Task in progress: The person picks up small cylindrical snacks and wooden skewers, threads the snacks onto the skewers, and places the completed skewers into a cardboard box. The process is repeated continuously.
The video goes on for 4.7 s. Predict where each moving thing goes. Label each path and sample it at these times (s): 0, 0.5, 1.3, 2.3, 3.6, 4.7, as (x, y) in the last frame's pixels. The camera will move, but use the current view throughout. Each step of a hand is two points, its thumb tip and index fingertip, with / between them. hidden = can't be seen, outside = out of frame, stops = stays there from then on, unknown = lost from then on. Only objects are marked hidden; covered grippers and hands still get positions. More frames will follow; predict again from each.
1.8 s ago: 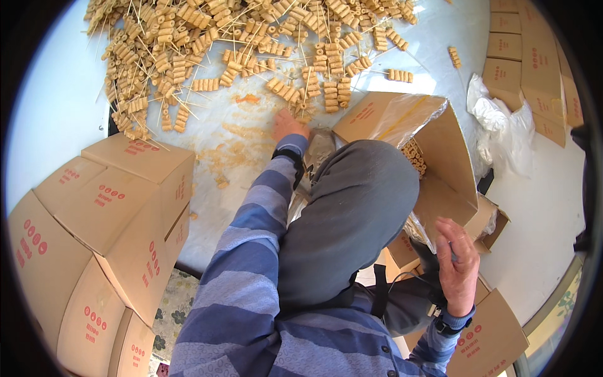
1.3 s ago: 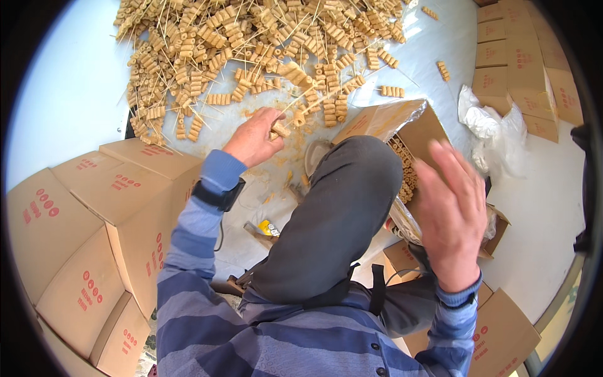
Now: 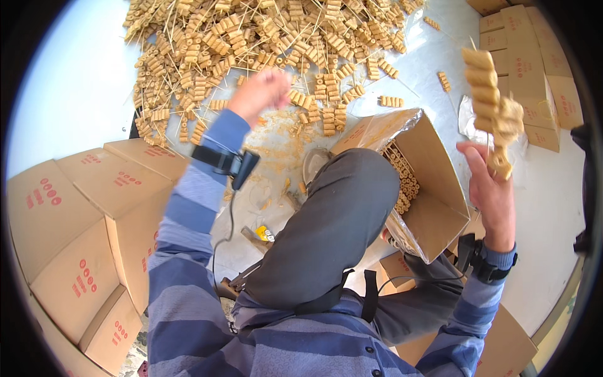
bunch of skewered tan snack rolls: (493, 108) (506, 164) (496, 179) (502, 230) (493, 193) (473, 323)
left hand: (291, 75)/(289, 84) (279, 94)/(279, 101) (320, 114)/(324, 122) (437, 280)/(428, 274) (330, 29)/(320, 25) (460, 310)/(489, 249)
right hand: (471, 151)/(462, 148) (479, 183)/(457, 193) (471, 195)/(449, 205) (468, 242)/(450, 235) (473, 215)/(456, 219) (432, 311)/(407, 324)

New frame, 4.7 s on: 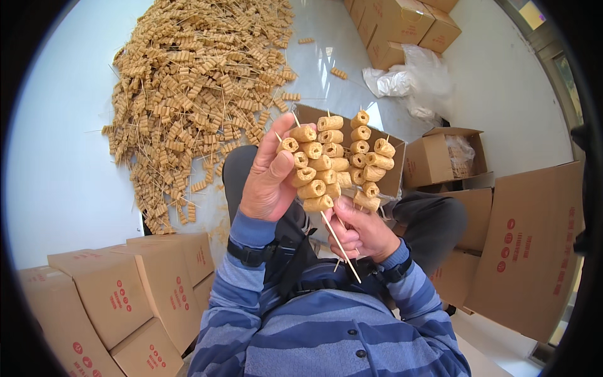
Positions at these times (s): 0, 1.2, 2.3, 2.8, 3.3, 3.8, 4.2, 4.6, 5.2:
bunch of skewered tan snack rolls: (334, 162) (309, 208) (276, 205) (285, 207) (285, 203) (296, 205) (293, 207) (289, 205) (276, 206)
left hand: (282, 154)/(293, 119) (251, 194)/(289, 166) (228, 185)/(286, 161) (232, 193)/(293, 166) (237, 186)/(297, 164) (243, 193)/(305, 173) (239, 193)/(306, 171) (231, 192)/(298, 167) (218, 195)/(280, 169)
right hand: (341, 198)/(324, 220) (323, 240)/(315, 252) (344, 216)/(323, 249) (320, 230)/(311, 269) (335, 212)/(330, 233) (325, 226)/(318, 237) (320, 226)/(315, 239) (326, 217)/(320, 219) (323, 217)/(316, 233)

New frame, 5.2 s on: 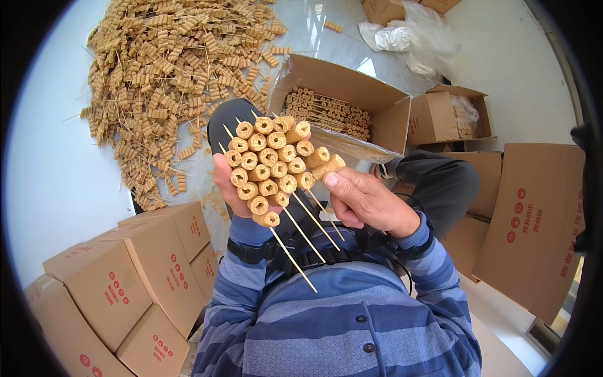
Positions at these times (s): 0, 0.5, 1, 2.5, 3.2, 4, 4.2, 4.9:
bunch of skewered tan snack rolls: (273, 165) (271, 166) (269, 166) (280, 142) (281, 144) (358, 69) (375, 101) (355, 119)
left hand: (202, 158)/(275, 122) (200, 159)/(268, 122) (198, 162)/(274, 114) (261, 159)/(288, 117) (257, 166)/(280, 125) (379, 85)/(366, 41) (369, 110)/(394, 77) (356, 125)/(375, 112)
right hand: (330, 175)/(322, 195) (323, 183)/(326, 158) (319, 184)/(322, 166) (290, 191)/(288, 141) (287, 183)/(300, 129) (349, 159)/(364, 133) (348, 158)/(356, 138) (354, 162)/(356, 156)

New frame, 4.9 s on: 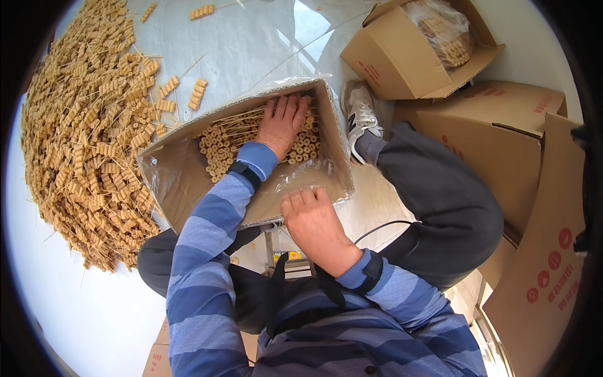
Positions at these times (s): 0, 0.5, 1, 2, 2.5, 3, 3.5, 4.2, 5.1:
left hand: (292, 125)/(305, 96) (297, 129)/(305, 95) (302, 131)/(303, 95) (294, 128)/(298, 121) (275, 130)/(277, 133) (275, 133)/(274, 128) (278, 132)/(275, 129) (279, 130)/(274, 129) (299, 159)/(293, 159)

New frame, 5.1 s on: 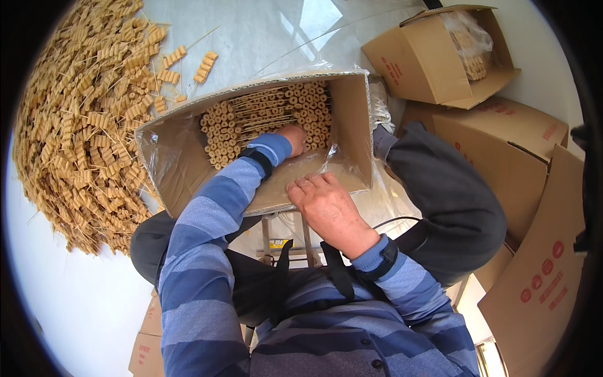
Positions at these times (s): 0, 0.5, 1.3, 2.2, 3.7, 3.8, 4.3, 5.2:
bunch of skewered tan snack rolls: hidden hidden (133, 190) (133, 190) (138, 183) (138, 181) (110, 219) (85, 362)
left hand: (305, 146)/(298, 145) (292, 139)/(291, 129) (172, 206)/(170, 206) (167, 177)/(167, 178) (161, 176)/(164, 177) (162, 174)/(165, 176) (135, 205)/(144, 206) (107, 316)/(119, 312)
right hand: (304, 201)/(301, 193) (315, 191)/(299, 181) (342, 175)/(332, 167) (342, 179)/(333, 165) (338, 183)/(326, 171) (337, 183)/(326, 172) (318, 187)/(312, 176) (150, 326)/(165, 311)

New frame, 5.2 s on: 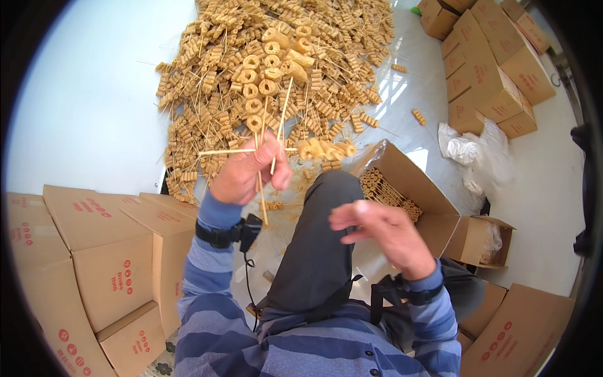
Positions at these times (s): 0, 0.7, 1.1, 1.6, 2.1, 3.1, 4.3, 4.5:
bunch of skewered tan snack rolls: (273, 77) (356, 143) (393, 161) (394, 169) (394, 166) (457, 171) (459, 237) (445, 239)
single skewer of tan snack rolls: (272, 205) (272, 205) (272, 205) (272, 205) (272, 205) (274, 174) hidden hidden
left hand: (271, 142)/(278, 161) (339, 219)/(344, 226) (372, 228)/(378, 234) (395, 239)/(399, 254) (389, 245)/(387, 257) (285, 183)/(286, 188) (387, 239)/(388, 246) (360, 233)/(366, 238)
right hand: (361, 206)/(339, 214) (425, 171)/(406, 171) (389, 196)/(362, 191) (394, 222)/(378, 206) (372, 217)/(360, 216) (436, 208)/(423, 212) (423, 262)/(409, 262) (417, 270)/(402, 272)

